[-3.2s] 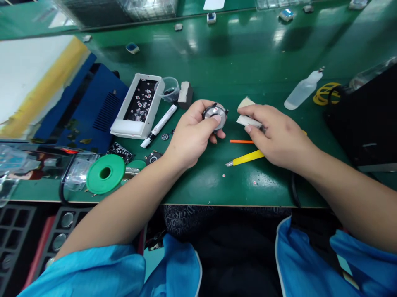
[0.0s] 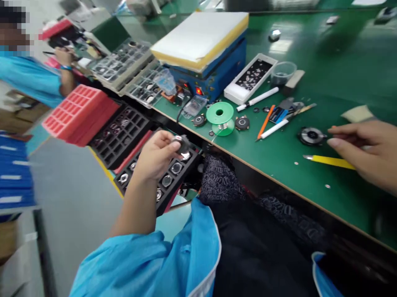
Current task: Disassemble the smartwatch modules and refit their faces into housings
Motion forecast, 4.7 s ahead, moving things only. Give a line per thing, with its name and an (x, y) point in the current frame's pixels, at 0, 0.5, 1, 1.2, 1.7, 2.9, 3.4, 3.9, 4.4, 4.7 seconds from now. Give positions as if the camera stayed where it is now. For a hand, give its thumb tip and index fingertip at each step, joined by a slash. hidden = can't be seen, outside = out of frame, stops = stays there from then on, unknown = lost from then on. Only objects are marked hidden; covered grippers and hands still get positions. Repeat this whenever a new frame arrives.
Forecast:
red-dial smartwatch with white sticker: (181, 144) (358, 119) (347, 122) (347, 122) (346, 122) (360, 118) stops
left hand: (185, 142)/(173, 142) (369, 106)/(373, 102) (375, 112)/(360, 114) (368, 113)/(360, 114) (358, 115)/(361, 111) outside/(348, 109) outside/(352, 112) outside/(353, 112) (393, 126)/(352, 113) outside/(352, 113)
right hand: (320, 139)/(323, 137) (338, 134)/(333, 136) (332, 135)/(330, 140) (333, 135)/(333, 142) (333, 135)/(328, 139) (364, 117)/(371, 123) (368, 117)/(375, 123) stops

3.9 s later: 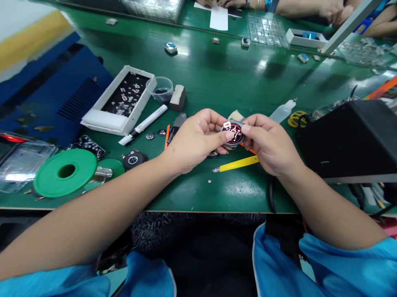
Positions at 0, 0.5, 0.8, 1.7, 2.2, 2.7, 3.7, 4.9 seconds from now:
red-dial smartwatch with white sticker: (233, 133) (232, 133) (232, 133) (232, 134) (232, 134) (232, 134) (235, 143) (234, 144)
left hand: (250, 137)/(226, 127) (248, 138)/(226, 128) (250, 139)/(226, 128) (243, 138)/(225, 128) (238, 139)/(226, 127) (238, 142)/(226, 129) (241, 148)/(232, 137) (237, 150)/(231, 138)
right hand: (235, 131)/(244, 132) (235, 131)/(244, 132) (235, 131)/(244, 132) (237, 131)/(244, 132) (237, 131)/(244, 132) (234, 129)/(241, 131) (238, 135)/(240, 139) (236, 135)/(239, 139)

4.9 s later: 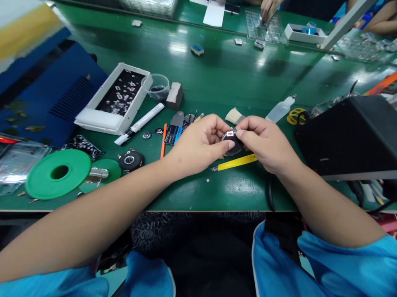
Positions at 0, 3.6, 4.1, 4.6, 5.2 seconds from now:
red-dial smartwatch with white sticker: (232, 143) outside stops
dark-faced smartwatch with clear film: hidden (42, 286) (160, 226) (213, 173) (209, 174)
left hand: (235, 148)/(229, 136) (67, 267)/(43, 288) (186, 206)/(169, 193) (226, 172)/(211, 156) (221, 168)/(209, 152)

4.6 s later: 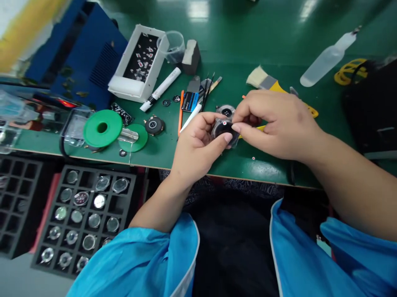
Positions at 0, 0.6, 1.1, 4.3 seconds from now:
dark-faced smartwatch with clear film: (225, 132) (221, 133) (221, 133) (112, 205)
red-dial smartwatch with grey housing: (72, 177) (72, 177) (72, 177) (12, 190)
left hand: (240, 135)/(226, 120) (235, 131)/(224, 116) (231, 123)/(223, 117) (27, 162)/(44, 173)

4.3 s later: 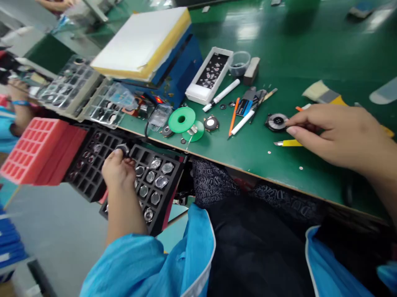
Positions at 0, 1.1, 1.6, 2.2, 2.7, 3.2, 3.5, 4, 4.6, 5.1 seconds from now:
red-dial smartwatch with grey housing: (122, 151) (293, 134) (293, 135) (292, 133) (290, 132) (289, 134) stops
left hand: (130, 135)/(133, 145) (294, 136)/(274, 130) (294, 137)/(278, 128) (294, 138)/(280, 126) (289, 127)/(276, 126) (290, 133)/(279, 126) stops
right hand: (292, 129)/(283, 130) (281, 141)/(293, 145) (280, 139)/(293, 144) (286, 138)/(279, 127) (289, 135)/(282, 137) (296, 122)/(294, 117) (298, 123)/(293, 120) (295, 125)/(291, 124) (293, 126)/(288, 124) (291, 126)/(287, 125)

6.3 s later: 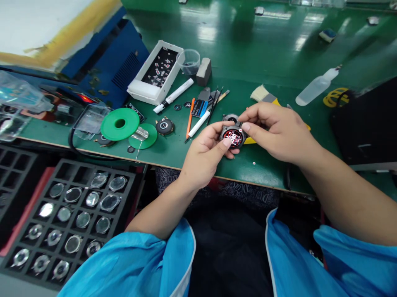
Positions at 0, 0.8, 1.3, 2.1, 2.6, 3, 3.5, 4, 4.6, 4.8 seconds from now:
left hand: (239, 137)/(234, 125) (236, 137)/(233, 128) (235, 138)/(233, 128) (236, 137)/(232, 130) (237, 138)/(233, 130) (238, 138)/(235, 129) (242, 142)/(242, 130) stops
right hand: (240, 129)/(238, 128) (242, 131)/(239, 134) (242, 130)/(239, 133) (243, 129)/(241, 133) (242, 129)/(241, 133) (240, 130)/(239, 132) (243, 138)/(243, 136) (237, 134)/(244, 137) (240, 131)/(244, 137) (239, 131)/(243, 138)

